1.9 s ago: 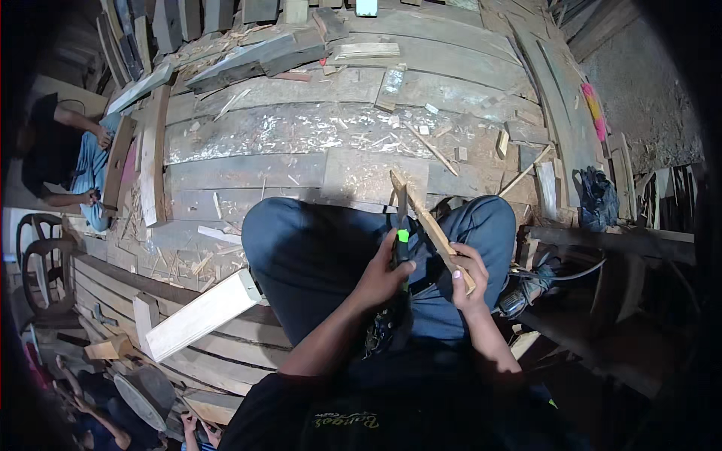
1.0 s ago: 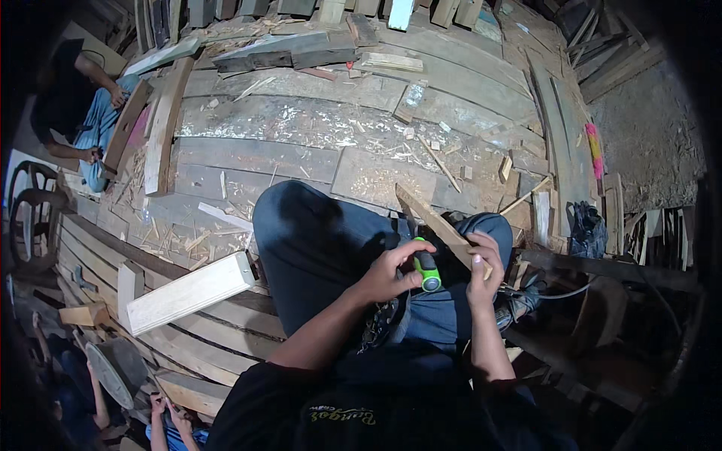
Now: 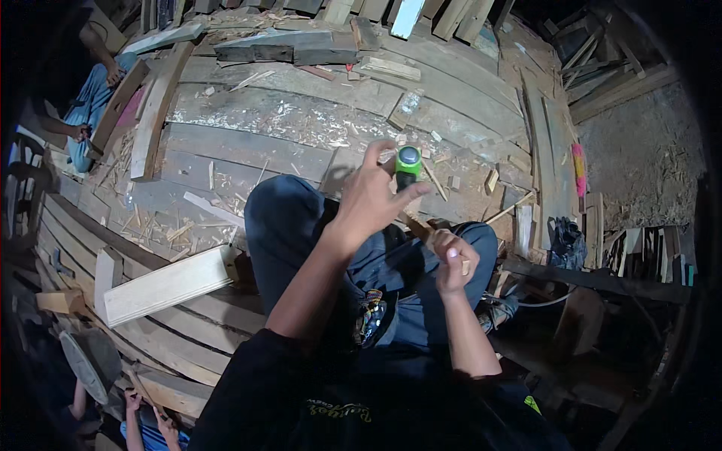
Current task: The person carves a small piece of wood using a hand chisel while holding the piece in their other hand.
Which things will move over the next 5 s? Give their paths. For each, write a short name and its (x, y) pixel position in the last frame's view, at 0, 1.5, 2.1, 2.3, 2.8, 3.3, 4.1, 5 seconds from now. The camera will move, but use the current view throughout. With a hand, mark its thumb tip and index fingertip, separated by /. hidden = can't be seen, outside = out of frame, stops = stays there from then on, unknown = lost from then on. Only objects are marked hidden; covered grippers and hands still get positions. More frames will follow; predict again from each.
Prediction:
chisel with green and black handle: (406, 176) (386, 185) (406, 187) (381, 181) (377, 177) (373, 175) (403, 190) (398, 184)
small tapered wooden strip: (430, 235) (430, 223) (434, 219) (432, 218) (429, 218) (426, 219) (437, 219) (423, 228)
left hand: (422, 189)/(402, 149) (371, 175)/(398, 181) (393, 181)/(410, 189) (362, 169)/(393, 178) (354, 170)/(390, 173) (351, 166)/(386, 170) (393, 177)/(408, 188) (382, 167)/(403, 184)
right hand: (453, 248)/(447, 260) (476, 233)/(469, 246) (473, 218)/(465, 234) (476, 220)/(468, 235) (467, 220)/(461, 234) (461, 226)/(458, 241) (476, 217)/(470, 232) (437, 240)/(444, 250)

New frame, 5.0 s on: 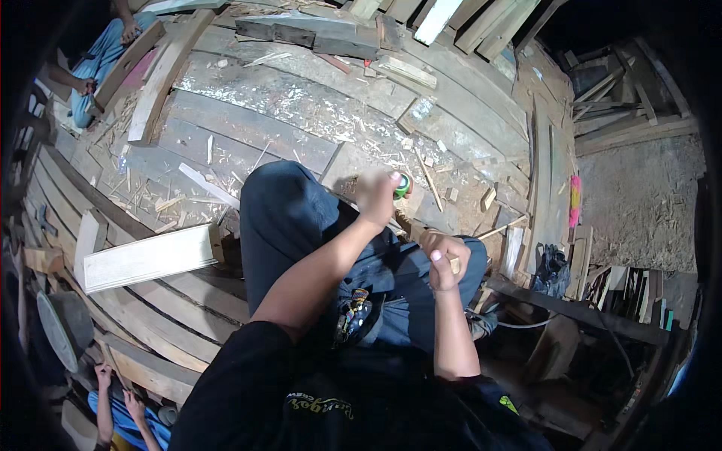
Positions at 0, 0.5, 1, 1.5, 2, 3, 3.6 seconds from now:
chisel with green and black handle: (400, 189) (396, 188) (382, 182) (393, 188) stops
left hand: (388, 170)/(405, 190) (384, 167)/(401, 188) (357, 160)/(391, 179) (375, 169)/(399, 189) (384, 171)/(403, 191) stops
right hand: (434, 251)/(437, 261) (425, 257)/(431, 265) (458, 250)/(455, 261) (456, 248)/(453, 258) (452, 251)/(450, 262) (455, 247)/(451, 257) (461, 249)/(456, 260)

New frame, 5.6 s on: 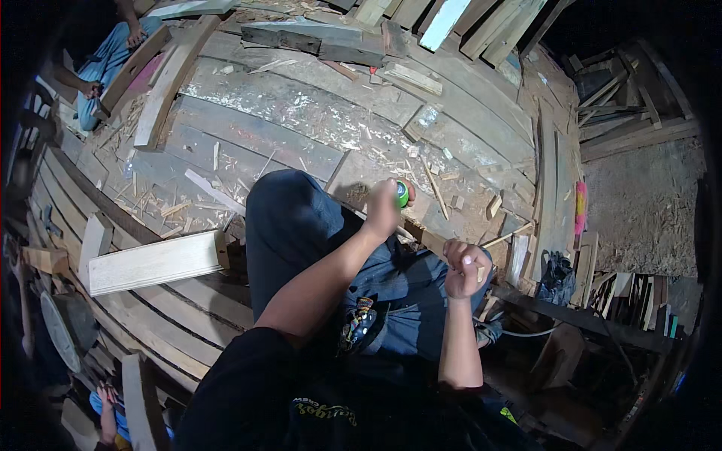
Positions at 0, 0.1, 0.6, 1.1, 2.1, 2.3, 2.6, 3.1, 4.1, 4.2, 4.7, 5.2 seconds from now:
chisel with green and black handle: (402, 200) (402, 199) (395, 197) (392, 198) (399, 200) (400, 198) (413, 208) (415, 209) (400, 199) (403, 202) (409, 209) (410, 207)
small tapered wooden strip: (435, 242) (436, 242) (435, 238) (436, 237) (445, 237) stops
left hand: (388, 179)/(410, 198) (389, 179)/(410, 199) (375, 176)/(404, 196) (367, 175)/(404, 199) (386, 179)/(406, 202) (382, 175)/(409, 197) (407, 191)/(416, 209) (409, 187)/(419, 211) (398, 176)/(409, 194) (403, 182)/(409, 200) (414, 191)/(414, 209) (412, 191)/(417, 206)
right hand: (469, 257)/(464, 268) (469, 258)/(464, 268) (463, 249)/(461, 262) (462, 244)/(459, 257) (494, 243)/(485, 256) (497, 237)/(487, 250) (498, 235)/(483, 250) (502, 234)/(490, 246) (502, 241)/(491, 254) stops

